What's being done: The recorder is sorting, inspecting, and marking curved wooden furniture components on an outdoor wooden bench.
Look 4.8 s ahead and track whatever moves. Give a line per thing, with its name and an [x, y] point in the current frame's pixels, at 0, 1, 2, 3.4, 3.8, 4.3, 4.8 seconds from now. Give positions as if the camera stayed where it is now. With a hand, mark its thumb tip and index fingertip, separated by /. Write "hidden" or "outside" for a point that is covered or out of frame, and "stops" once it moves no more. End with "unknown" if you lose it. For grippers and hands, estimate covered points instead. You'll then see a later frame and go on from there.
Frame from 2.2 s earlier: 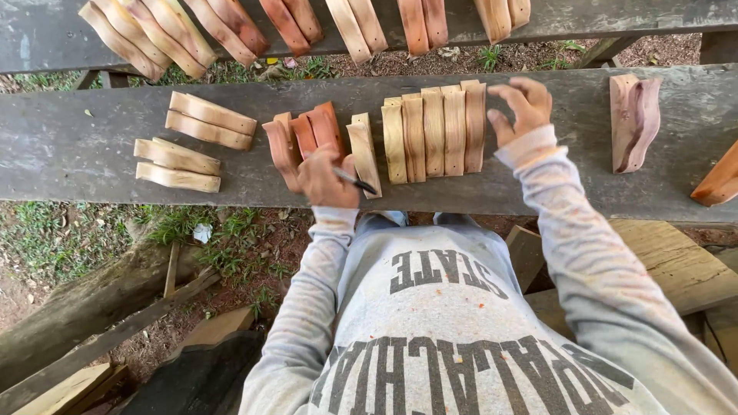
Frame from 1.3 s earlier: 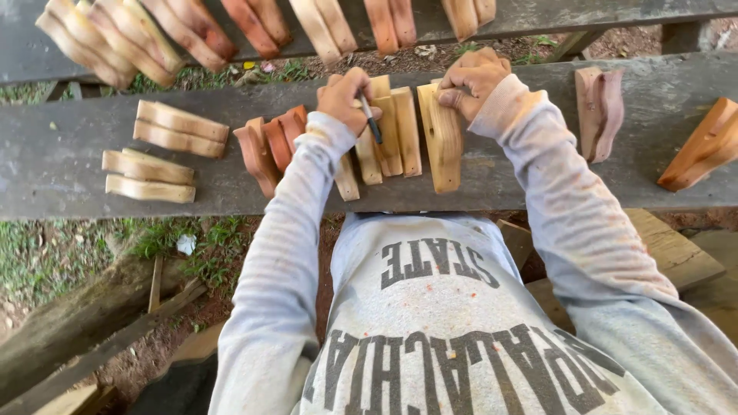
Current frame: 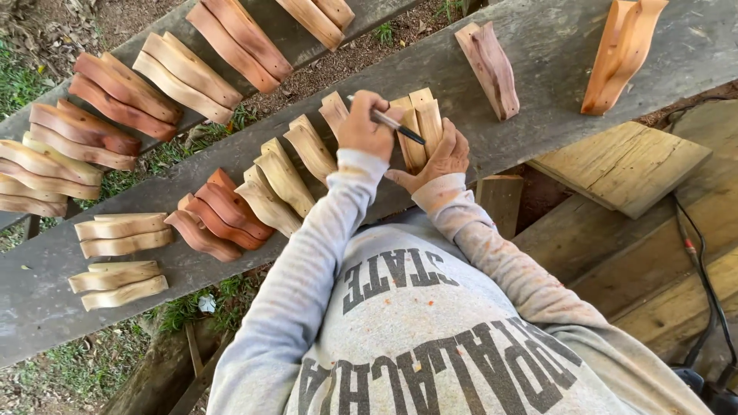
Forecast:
black and clear pen: [395, 124] [318, 215] [325, 241] [321, 240] [307, 239] [311, 234] [309, 240]
pair of golden tan wooden brackets: [416, 129] [422, 162] [405, 156] [378, 141] [387, 148] stops
left hand: [398, 111]/[382, 113] [324, 188]/[340, 177] [352, 197]/[346, 200] [354, 202]/[350, 205] [334, 191]/[328, 193] [337, 189]/[332, 192] [339, 196]/[334, 199]
right hand: [388, 176]/[445, 116] [461, 161]/[396, 158] [422, 227]/[392, 150] [407, 207]/[360, 137] [411, 208]/[365, 139] stops

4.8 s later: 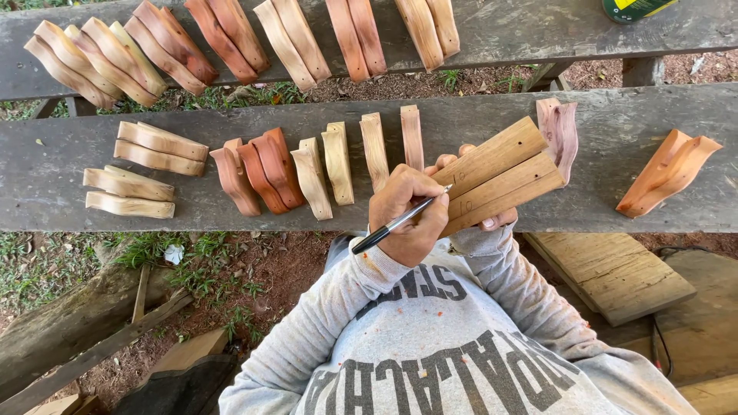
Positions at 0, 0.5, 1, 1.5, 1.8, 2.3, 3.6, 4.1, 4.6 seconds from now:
black and clear pen: [399, 221] [406, 218] [371, 242] [259, 282] [228, 261] outside [233, 218] [231, 205] [235, 209]
pair of golden tan wooden brackets: [496, 175] [493, 174] [458, 165] [293, 217] [244, 233] outside [50, 181] stops
left hand: [446, 195]/[443, 195] [447, 189]/[444, 188] [393, 199]/[392, 190] [284, 255]/[245, 231] [230, 247]/[215, 225] [5, 201]/outside [245, 210]/[220, 203] [239, 196]/[217, 191] [249, 198]/[225, 193]
right hand: [488, 236]/[473, 160] [483, 233]/[470, 162] [451, 220]/[452, 167] [317, 232]/[286, 187] [250, 245]/[197, 218] [320, 237]/[320, 204] [361, 226]/[374, 202] [413, 215]/[428, 195] [411, 185]/[435, 165]

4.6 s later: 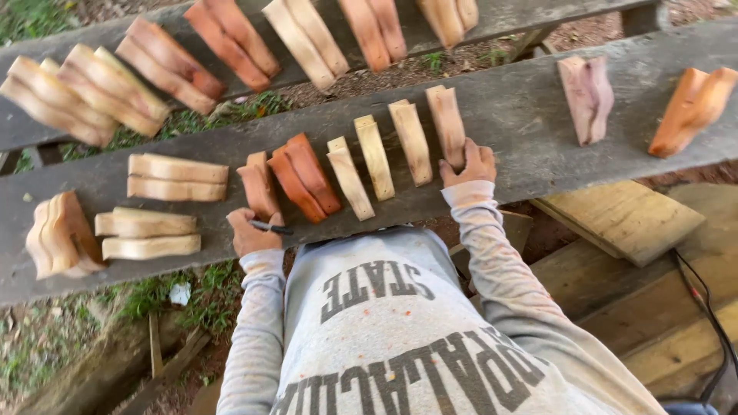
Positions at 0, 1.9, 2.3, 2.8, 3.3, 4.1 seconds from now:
black and clear pen: [265, 226] [266, 231] [279, 251] [286, 273] [294, 263] [283, 248]
orange wooden bracket: [692, 111] hidden [279, 206] [261, 250] [274, 238] [259, 219]
pinkish tan wooden bracket: [446, 124] [427, 151] stops
pair of red wooden brackets: [304, 178] [304, 178] [304, 178] [304, 178] [283, 171] [310, 192]
left hand: [277, 212]/[252, 212] [278, 223]/[256, 222] [283, 233]/[260, 230] [310, 270]/[288, 252] [299, 253]/[286, 256] [303, 238]/[267, 238]

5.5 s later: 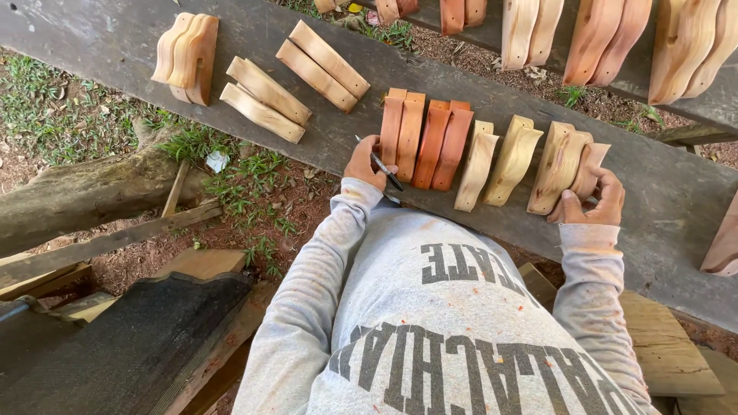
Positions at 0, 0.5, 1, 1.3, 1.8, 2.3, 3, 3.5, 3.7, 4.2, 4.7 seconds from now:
black and clear pen: [382, 165] [383, 168] [388, 156] [383, 163] [412, 123] [405, 122] [405, 117] [400, 114] stops
mauve wooden bracket: [724, 240] [724, 240] [724, 240] [724, 240] [724, 240] [724, 240] [724, 240] outside outside outside outside
pinkish tan wooden bracket: [586, 175] [588, 177] [582, 181] [583, 178] [578, 175] [564, 168] [585, 165] [642, 181] [642, 181] [657, 179] [662, 182]
salmon wooden bracket: [392, 127] [398, 142] stops
left hand: [389, 171]/[378, 138] [391, 177]/[382, 141] [396, 163]/[382, 139] [396, 159]/[380, 149] [410, 133]/[420, 103] [424, 129]/[408, 101] [423, 123]/[411, 98] [422, 120]/[409, 91] [424, 120]/[411, 90] [424, 122]/[410, 92] [421, 121]/[405, 93]
right hand: [571, 198]/[593, 171] [567, 202]/[603, 168] [564, 209]/[591, 180] [561, 207]/[586, 181] [548, 198]/[584, 175] [542, 199]/[581, 167] [568, 198]/[609, 175] [722, 212]/outside [688, 205]/[737, 207] [612, 195]/[701, 202] [619, 203]/[709, 208]

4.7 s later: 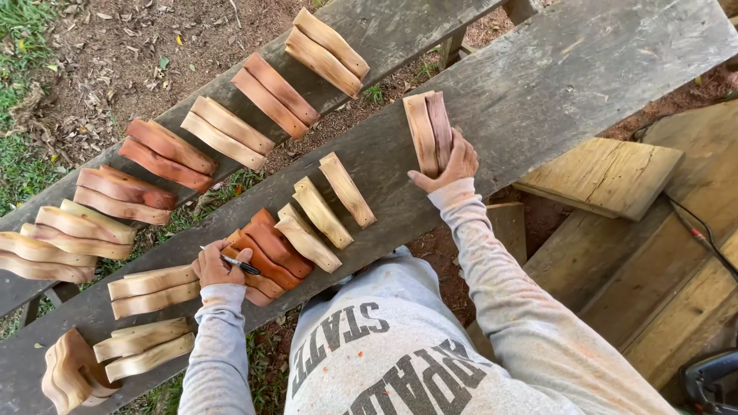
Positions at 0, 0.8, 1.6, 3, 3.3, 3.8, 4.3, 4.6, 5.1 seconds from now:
black and clear pen: [233, 262] [224, 263] [170, 296] [334, 273] outside outside outside outside [420, 228]
mauve wooden bracket: [439, 129] [431, 121] [424, 157] [367, 183] stops
pinkish tan wooden bracket: [421, 135] [411, 127] [400, 164] [355, 196] stops
small black pen cap: hidden hidden hidden [391, 249] [445, 278] [549, 329] [515, 340] hidden hidden
left hand: [252, 250]/[227, 244] [246, 252]/[221, 245] [240, 254]/[208, 262] [376, 268]/[360, 265] [384, 274]/[385, 268] [588, 373]/[584, 367] [598, 397]/[597, 391] [511, 316]/[509, 320] [322, 126]/[324, 124]
right hand: [409, 175]/[452, 129] [398, 156]/[444, 121] [392, 189]/[422, 156] [373, 260]/[374, 251] [433, 275]/[435, 269] [563, 330]/[554, 318] [528, 335]/[518, 326] [483, 347]/[493, 329] [365, 391]/[369, 387]

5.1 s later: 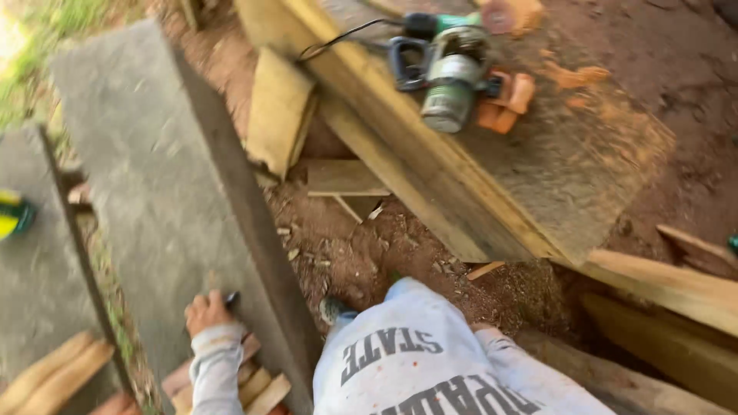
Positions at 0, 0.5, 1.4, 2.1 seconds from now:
black and clear pen: [229, 300] [275, 310] [275, 310] hidden
left hand: [222, 304]/[220, 303] [330, 286]/[320, 278] [372, 308]/[367, 296] [413, 302]/[412, 302]
right hand: [499, 315]/[502, 308] [497, 339]/[496, 334] [495, 210]/[486, 158] [609, 129]/[595, 132]

